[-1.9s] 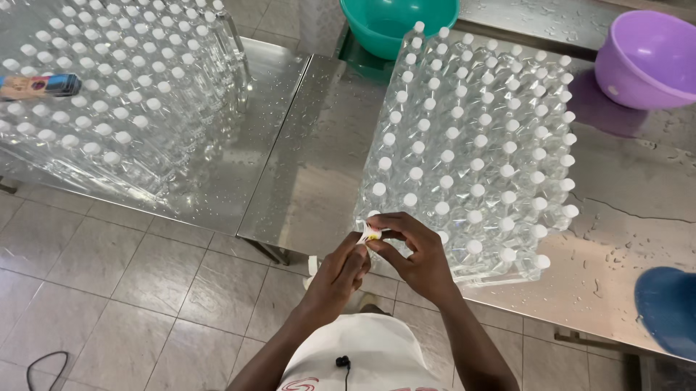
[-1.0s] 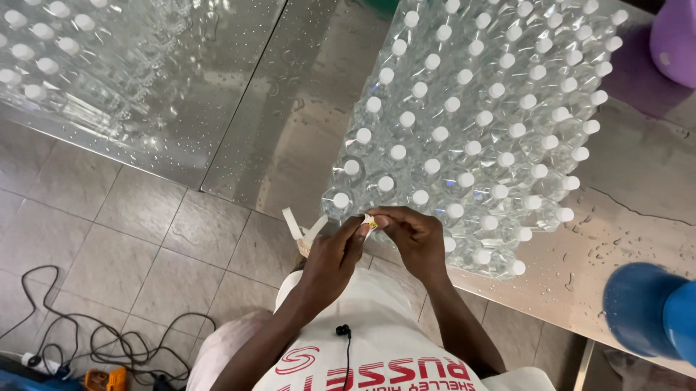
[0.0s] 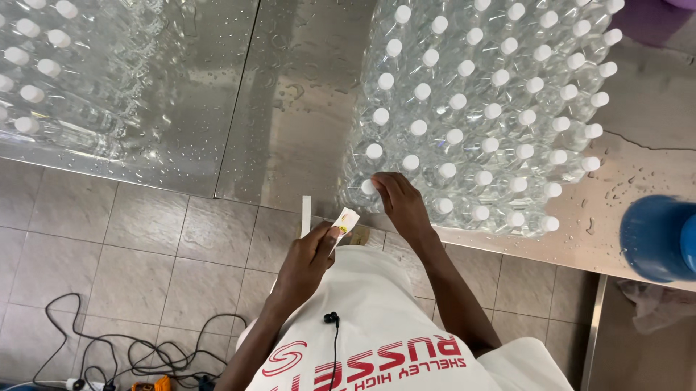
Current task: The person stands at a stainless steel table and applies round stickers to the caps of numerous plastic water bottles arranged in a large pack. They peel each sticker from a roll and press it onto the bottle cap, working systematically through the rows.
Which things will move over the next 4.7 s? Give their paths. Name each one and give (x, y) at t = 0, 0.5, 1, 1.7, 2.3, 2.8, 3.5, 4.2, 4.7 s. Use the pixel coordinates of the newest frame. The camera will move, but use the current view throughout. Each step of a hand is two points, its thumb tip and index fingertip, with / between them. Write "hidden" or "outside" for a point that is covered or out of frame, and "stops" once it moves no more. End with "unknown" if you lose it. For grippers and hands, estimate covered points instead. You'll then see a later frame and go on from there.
white sticker backing strip: (344, 224) (344, 223) (350, 219) (360, 209) (359, 197) (363, 212) (343, 204) (347, 207) (349, 209)
round yellow and pink sticker: (385, 200) (378, 193) (371, 186) hidden hidden (370, 187) stops
round yellow and pink sticker: (341, 229) (341, 229) (346, 225) (361, 213) (364, 200) (366, 210) hidden hidden (374, 151)
left hand: (335, 233)/(345, 244) (334, 233)/(344, 243) (339, 230)/(351, 234) (351, 214)/(364, 228) (353, 215)/(370, 210) (356, 221)/(365, 227) (333, 220)/(347, 222) (334, 223)/(349, 227) (338, 224)/(350, 231)
right hand: (376, 182)/(373, 177) (374, 186)/(371, 180) (370, 198)/(366, 188) (366, 212)/(371, 187) (365, 212)/(365, 198) (373, 212)/(371, 204) (382, 148)/(378, 143) (376, 153)/(372, 148) (380, 167)/(372, 153)

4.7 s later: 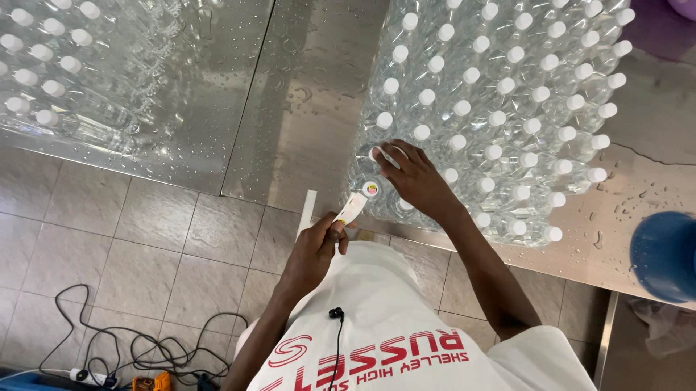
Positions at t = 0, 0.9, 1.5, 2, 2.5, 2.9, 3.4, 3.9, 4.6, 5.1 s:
white sticker backing strip: (349, 211) (359, 198) (357, 207) (361, 218) (354, 202) (343, 199) (343, 199) (343, 200) (354, 187) (354, 197)
round yellow and pink sticker: (341, 220) (357, 208) (363, 206) (365, 218) (401, 121) (396, 120) (391, 119) (386, 119) stops
round yellow and pink sticker: hidden hidden hidden hidden (345, 218) (335, 218) (335, 217) (335, 217) (348, 205) (357, 197)
left hand: (337, 225)/(350, 232) (355, 213)/(368, 219) (352, 218)/(369, 219) (361, 223)/(369, 224) (343, 217)/(359, 221) (333, 217)/(350, 220) (333, 218)/(350, 220) (333, 217)/(350, 219) (346, 206)/(363, 212) (341, 217)/(357, 216)
right hand: (383, 171)/(374, 156) (361, 201)/(368, 164) (363, 215)/(363, 200) (370, 218)/(366, 209) (402, 115)/(398, 111) (389, 114)/(385, 109) (388, 119)/(385, 113) (385, 137)/(383, 120) (355, 191)/(363, 155) (367, 202)/(365, 191)

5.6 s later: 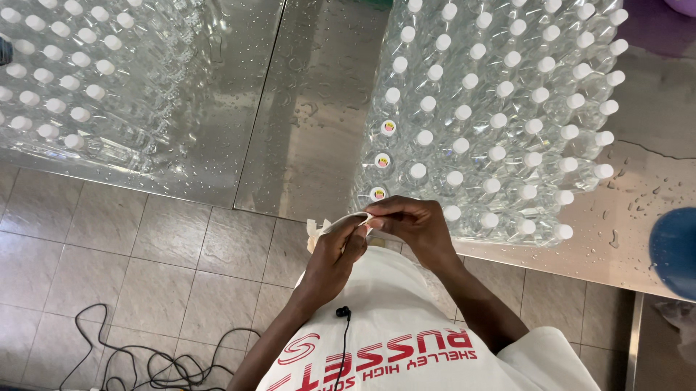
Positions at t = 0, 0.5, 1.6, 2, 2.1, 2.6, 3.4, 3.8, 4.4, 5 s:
white sticker backing strip: (364, 220) (368, 223) (350, 221) (351, 219) (353, 218) (357, 207) (374, 177) (365, 202) (373, 210) (345, 217)
round yellow and pink sticker: (370, 218) (378, 213) hidden hidden (393, 95) stops
round yellow and pink sticker: (364, 217) (371, 225) (345, 237) (345, 235) (348, 234) (352, 222) (371, 192) (371, 201) (379, 208) (407, 46)
round yellow and pink sticker: hidden hidden hidden hidden hidden hidden (366, 203) hidden hidden (340, 233)
left hand: (360, 229)/(375, 224) (363, 234)/(381, 224) (341, 242)/(358, 250) (341, 240)/(361, 247) (343, 239)/(364, 243) (348, 226)/(367, 230) (363, 208)/(381, 206) (364, 212)/(378, 206) (372, 216)/(385, 214) (341, 237)/(358, 244)
right hand: (373, 224)/(371, 211) (379, 209)/(371, 205) (396, 89)/(393, 85) (395, 95)/(392, 90) (396, 96)/(393, 95) (402, 109)/(396, 91) (382, 175)/(391, 139) (369, 208)/(368, 192) (382, 199)/(374, 202) (411, 47)/(406, 48)

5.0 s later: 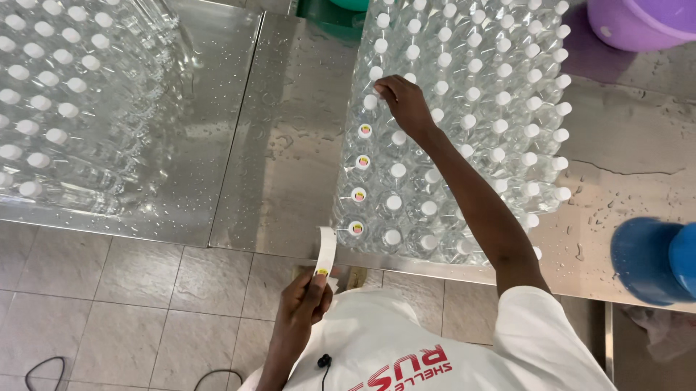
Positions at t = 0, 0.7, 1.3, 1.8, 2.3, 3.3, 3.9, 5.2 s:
white sticker backing strip: (325, 255) (323, 249) (324, 248) (324, 246) (321, 247) (282, 274) (274, 304) (320, 254)
round yellow and pink sticker: (376, 87) hidden hidden (369, 101) stops
round yellow and pink sticker: (321, 273) (320, 265) (322, 263) (321, 262) (318, 263) (285, 280) (279, 303) hidden
round yellow and pink sticker: hidden hidden hidden hidden hidden (285, 291) hidden (316, 269)
left hand: (322, 277)/(339, 283) (321, 269)/(340, 266) (324, 267)/(341, 269) (321, 266)/(340, 264) (318, 266)/(337, 267) (282, 296)/(289, 313) (272, 310)/(273, 330) (315, 268)/(334, 272)
right hand: (380, 87)/(375, 87) (374, 92)/(370, 90) (372, 98)/(370, 98) (372, 119)/(366, 101) (376, 117)/(374, 111) (290, 293)/(283, 282) (281, 305)/(272, 296) (383, 33)/(379, 39)

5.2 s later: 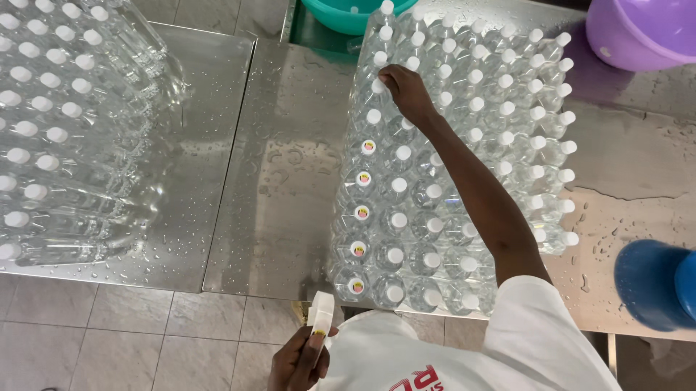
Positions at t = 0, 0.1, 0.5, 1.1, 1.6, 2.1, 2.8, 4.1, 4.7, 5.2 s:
white sticker backing strip: (322, 316) (323, 311) (322, 308) (314, 304) (311, 306) (314, 302) (314, 299) stops
round yellow and pink sticker: (319, 333) (320, 332) (317, 326) (309, 326) (306, 327) (309, 323) (309, 319) stops
left hand: (318, 335)/(337, 335) (319, 333)/(338, 332) (317, 328)/(337, 327) (308, 330)/(329, 330) (307, 330)/(326, 329) (308, 326)/(328, 328) (309, 323)/(327, 321) stops
right hand: (383, 75)/(379, 80) (384, 75)/(379, 78) (382, 78)/(378, 79) (381, 81)/(377, 82) (383, 76)/(378, 75) (381, 81)/(378, 78) (383, 93)/(376, 82) (385, 79)/(381, 79) (382, 83)/(380, 83) (384, 96)/(377, 83)

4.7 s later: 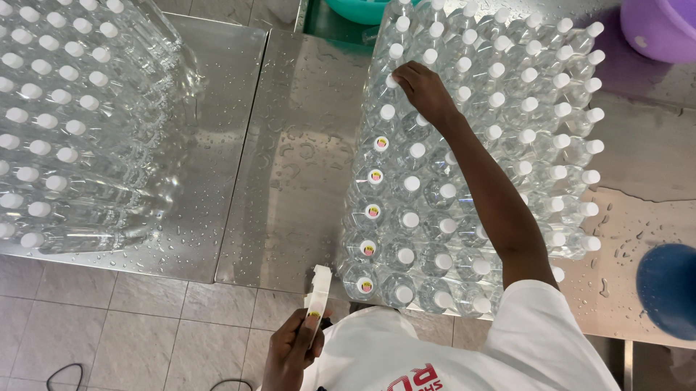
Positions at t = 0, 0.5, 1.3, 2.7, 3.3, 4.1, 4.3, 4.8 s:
white sticker backing strip: (319, 294) (322, 294) (298, 303) outside (276, 351) (295, 325) (296, 315) (294, 314)
round yellow and pink sticker: (314, 315) (317, 313) (297, 320) outside (323, 272) (401, 43) (400, 44) (394, 49)
left hand: (313, 318)/(332, 315) (317, 318)/(335, 315) (296, 326)/(313, 333) outside (265, 377)/(289, 386) (289, 342)/(312, 351) (290, 336)/(312, 346) (287, 334)/(309, 343)
right hand: (396, 77)/(394, 77) (398, 91)/(390, 76) (329, 291)/(313, 243) outside (331, 269)/(326, 270) (401, 40)/(399, 44) (400, 41)/(397, 44) (396, 47)/(394, 51)

